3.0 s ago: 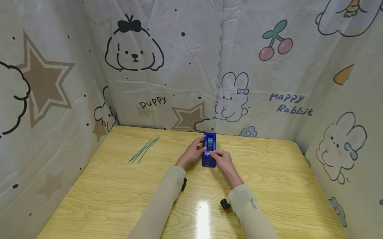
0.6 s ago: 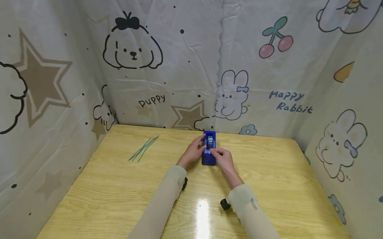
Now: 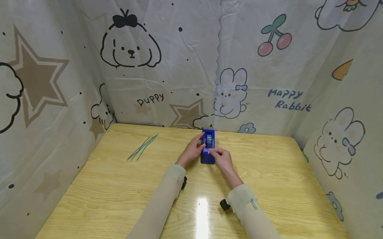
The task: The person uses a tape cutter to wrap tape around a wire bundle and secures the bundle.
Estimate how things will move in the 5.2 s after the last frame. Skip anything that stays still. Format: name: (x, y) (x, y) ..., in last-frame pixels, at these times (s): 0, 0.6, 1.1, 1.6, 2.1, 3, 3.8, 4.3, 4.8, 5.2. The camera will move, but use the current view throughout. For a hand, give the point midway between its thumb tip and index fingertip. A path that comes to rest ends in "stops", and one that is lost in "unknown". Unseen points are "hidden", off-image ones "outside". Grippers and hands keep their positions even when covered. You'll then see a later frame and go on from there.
clear tape strip: (208, 147) (209, 149) (209, 150) (209, 152) (209, 155) (210, 160) (210, 162) (210, 164) (210, 166) (210, 168)
right hand: (209, 150) (209, 152) (209, 154) (209, 156) (209, 160) (209, 169) (208, 176) (209, 178) (209, 181) (209, 185)

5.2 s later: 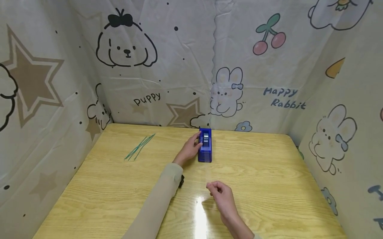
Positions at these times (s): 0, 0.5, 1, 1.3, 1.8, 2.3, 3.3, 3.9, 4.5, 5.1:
clear tape strip: (207, 167) (208, 168) (208, 169) (207, 170) (208, 173) (208, 175) (207, 179) (207, 180) stops
right hand: (206, 183) (207, 186) (206, 188) (206, 191) (207, 197) (207, 201) (208, 209) (208, 211) (208, 214) (208, 215)

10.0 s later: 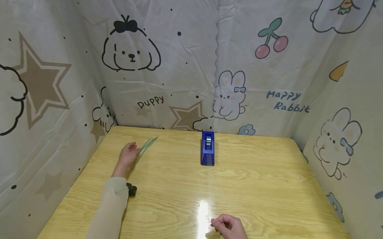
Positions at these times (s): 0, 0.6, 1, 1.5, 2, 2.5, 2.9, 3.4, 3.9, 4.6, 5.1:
green wire bundle: (143, 149) (143, 149) (147, 150) (150, 150) (152, 151) (154, 151) stops
left hand: (139, 144) (143, 147) (149, 148) (152, 149) (153, 151) (153, 152) (154, 152) stops

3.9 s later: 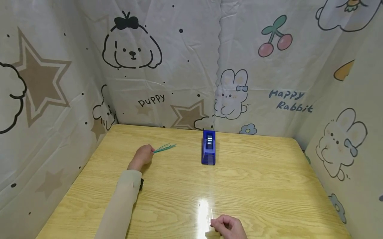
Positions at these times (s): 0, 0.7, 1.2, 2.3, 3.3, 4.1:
green wire bundle: (156, 151) (156, 152) (156, 152) (167, 154) (174, 160) (179, 163)
left hand: (155, 152) (155, 153) (155, 154) (165, 154) (171, 159) (176, 162)

